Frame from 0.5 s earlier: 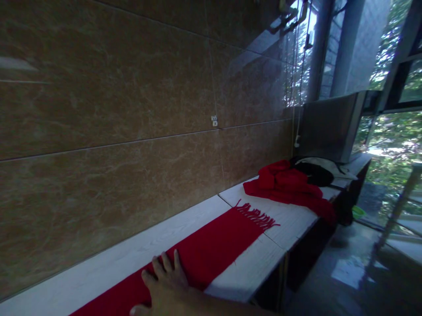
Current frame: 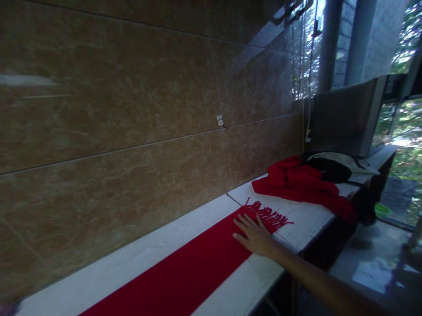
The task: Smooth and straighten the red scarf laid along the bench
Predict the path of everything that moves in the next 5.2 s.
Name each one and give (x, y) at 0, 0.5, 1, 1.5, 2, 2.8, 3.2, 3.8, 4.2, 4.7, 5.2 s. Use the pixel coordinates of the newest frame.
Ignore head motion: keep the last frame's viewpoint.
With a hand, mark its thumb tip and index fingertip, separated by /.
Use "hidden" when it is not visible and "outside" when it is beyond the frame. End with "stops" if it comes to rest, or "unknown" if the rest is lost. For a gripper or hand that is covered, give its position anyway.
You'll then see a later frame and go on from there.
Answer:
long red fringed scarf: (162, 288) (158, 295) (159, 312) outside outside outside outside stops
right hand: (232, 236)/(233, 222) (197, 237)/(198, 223) (190, 235)/(188, 226) (190, 224)/(203, 228) (193, 225)/(204, 226) (189, 232)/(192, 230) (191, 223)/(187, 218) (191, 223)/(188, 216) (190, 225)/(186, 218) (192, 225)/(186, 217) (196, 223)/(187, 219)

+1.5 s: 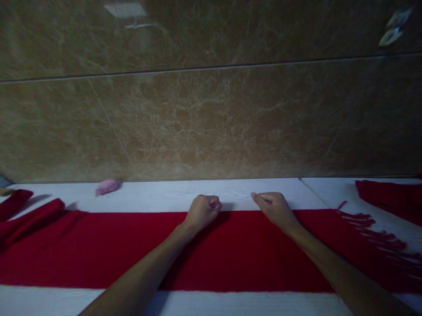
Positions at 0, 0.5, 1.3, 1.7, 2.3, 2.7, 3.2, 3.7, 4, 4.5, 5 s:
long red fringed scarf: (191, 256) (196, 256) (150, 247) (198, 261) stops
left hand: (215, 205)/(210, 212) (227, 213)/(221, 216) (227, 225)/(228, 223) stops
right hand: (252, 193)/(269, 207) (256, 197)/(272, 205) (249, 202)/(252, 202) (257, 194)/(249, 185) (256, 193)/(253, 184) (254, 195)/(250, 185) (257, 197)/(250, 184) (262, 196)/(251, 187) (262, 199)/(251, 187) (256, 200)/(250, 186) (255, 201)/(248, 188)

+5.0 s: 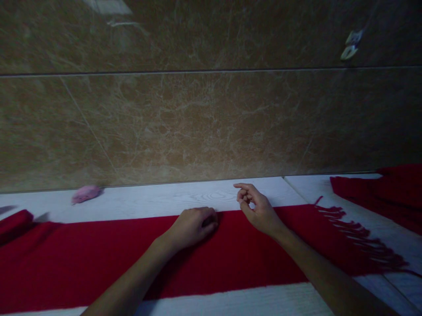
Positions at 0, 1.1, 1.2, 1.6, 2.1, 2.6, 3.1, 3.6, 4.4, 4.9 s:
long red fringed scarf: (185, 264) (185, 263) (186, 264) (186, 263) (184, 264) (186, 264) (181, 257) (177, 264) (192, 255) (195, 253)
left hand: (213, 225)/(215, 225) (212, 219)/(218, 215) (213, 221)/(219, 216) (214, 222)/(222, 215) (216, 223)/(224, 213) (219, 223)/(222, 213) (217, 223)/(221, 213) (213, 219)/(214, 217) (219, 221)/(221, 219) (217, 220)/(220, 218)
right hand: (240, 201)/(233, 188) (234, 211)/(235, 219) (234, 211)/(233, 218) (236, 213)/(224, 213) (233, 216)/(223, 215) (228, 217)/(223, 214) (229, 216)/(223, 213) (227, 231)/(223, 213) (312, 213)/(303, 202) (351, 216)/(325, 200)

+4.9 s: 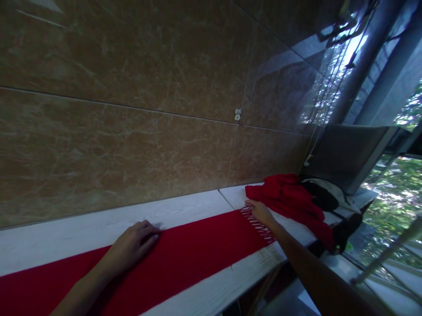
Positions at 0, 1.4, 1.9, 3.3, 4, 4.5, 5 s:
right hand: (252, 210)/(241, 202) (259, 212)/(248, 204) (254, 217)/(241, 212) (246, 221)/(241, 212) (244, 215)/(241, 206) (243, 212)/(240, 203) (245, 215)/(242, 206)

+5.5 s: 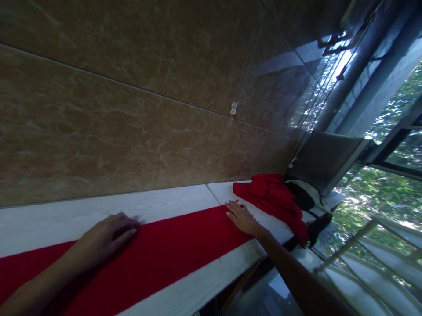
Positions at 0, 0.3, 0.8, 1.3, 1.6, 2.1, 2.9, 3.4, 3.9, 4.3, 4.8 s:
long red fringed scarf: (112, 277) (110, 278) (109, 280) (109, 281) (107, 280) (108, 278) (111, 276) (115, 275) (110, 276) (104, 280) (99, 280)
right hand: (227, 211)/(225, 203) (230, 210)/(228, 202) (229, 210)/(227, 202) (230, 208)/(228, 199) (229, 212)/(227, 203) (231, 209)/(228, 201) (231, 209)/(229, 201) (233, 203)/(231, 195) (231, 201)/(229, 191) (226, 204)/(224, 193) (213, 211)/(212, 197)

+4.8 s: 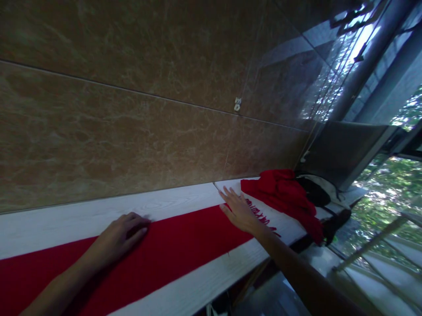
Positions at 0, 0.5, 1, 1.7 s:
long red fringed scarf: (119, 274) (122, 272) (122, 273) (128, 276)
left hand: (146, 230)/(151, 226) (146, 230)/(150, 225) (146, 230)/(151, 225) (154, 232)/(159, 216)
right hand: (220, 210)/(219, 197) (210, 219)/(209, 205) (199, 225)/(200, 211) (177, 230)/(178, 214)

